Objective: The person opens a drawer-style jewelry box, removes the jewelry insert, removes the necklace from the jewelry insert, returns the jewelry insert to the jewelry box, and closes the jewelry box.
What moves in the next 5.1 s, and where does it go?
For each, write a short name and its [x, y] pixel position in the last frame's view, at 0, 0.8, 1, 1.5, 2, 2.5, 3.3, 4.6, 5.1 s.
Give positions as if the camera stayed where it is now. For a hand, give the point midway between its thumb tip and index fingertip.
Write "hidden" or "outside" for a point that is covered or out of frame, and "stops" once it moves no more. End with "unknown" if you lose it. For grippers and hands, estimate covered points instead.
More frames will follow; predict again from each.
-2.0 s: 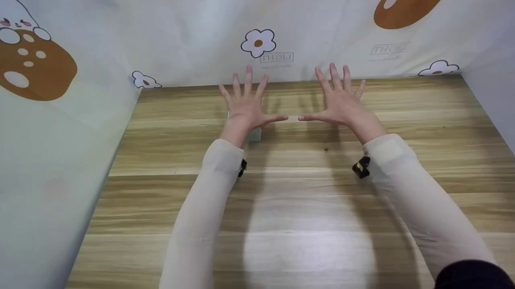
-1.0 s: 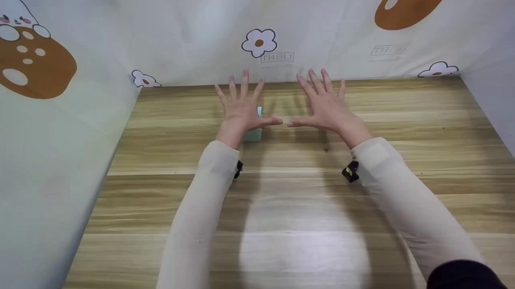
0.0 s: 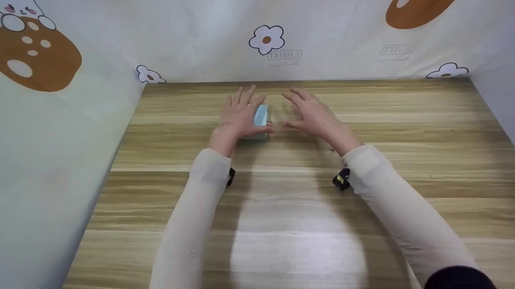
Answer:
left hand: [266, 114] [259, 121] [256, 121] stops
right hand: [279, 111] [268, 121] [267, 122] [266, 123] [267, 122] [267, 122] [270, 121] [281, 124] [286, 125]

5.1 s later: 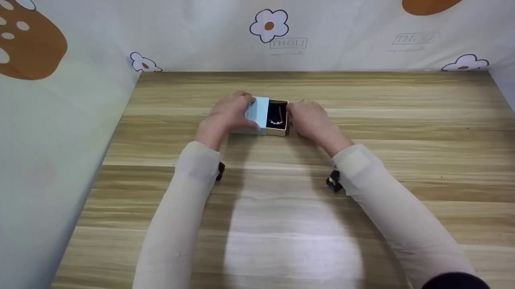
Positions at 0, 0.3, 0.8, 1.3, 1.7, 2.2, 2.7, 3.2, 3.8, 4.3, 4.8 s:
right hand: [288, 120] [291, 120] [293, 121] [294, 122] [296, 122] [298, 122] [299, 121] [301, 117] [281, 116] [277, 118] [276, 117]

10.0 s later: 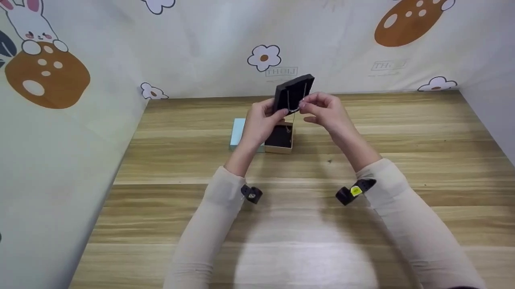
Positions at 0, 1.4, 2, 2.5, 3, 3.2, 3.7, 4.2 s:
black foam jewelry insert: [293, 94] [285, 99] [286, 101] [288, 103] [288, 106] [287, 107] [288, 111] [287, 115]
silver necklace: [295, 108] [299, 110] [303, 109] [306, 106] [310, 104] [312, 103] [314, 100] [317, 99]
left hand: [285, 110] [276, 109] [276, 111] [278, 113] [277, 115] [276, 115] [273, 120] [274, 123]
right hand: [298, 106] [301, 105] [305, 101] [307, 99] [310, 97] [313, 95] [315, 92] [316, 91]

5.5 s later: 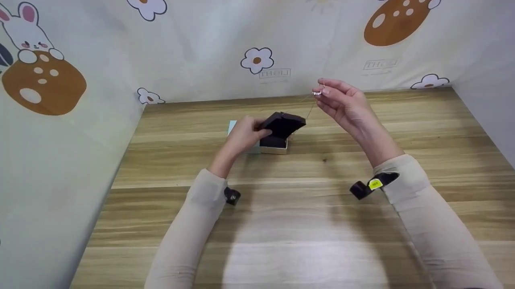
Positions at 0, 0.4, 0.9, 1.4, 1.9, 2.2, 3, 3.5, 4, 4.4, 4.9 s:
silver necklace: [315, 97] [318, 94] [331, 93] [341, 93] [341, 95] [336, 109] [336, 125] [339, 133] [342, 136] [339, 136] [331, 133]
left hand: [270, 131] [267, 132] [266, 132] [264, 132] [262, 133] stops
right hand: [317, 88] [323, 85] [341, 80] [355, 78] [360, 81] [356, 93] [354, 117] [350, 132] [353, 141] [354, 141] [349, 138]

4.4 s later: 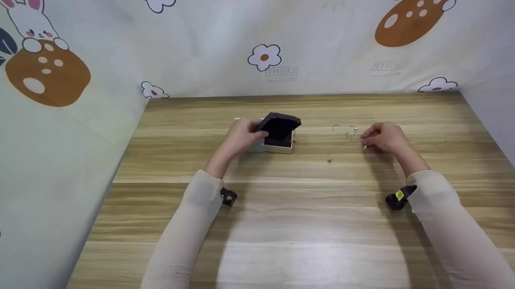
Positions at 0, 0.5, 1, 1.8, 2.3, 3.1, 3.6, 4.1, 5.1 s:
black foam jewelry insert: [278, 126] [280, 126] [281, 127] [285, 127] [289, 123] [291, 125] [286, 129] [280, 132] [273, 131]
left hand: [265, 134] [266, 135] [269, 135] [273, 135] [269, 131] [257, 130] [255, 140] stops
right hand: [360, 143] [355, 139] [340, 135] [299, 126] [301, 125] [303, 123] [295, 122] [287, 126] [267, 137]

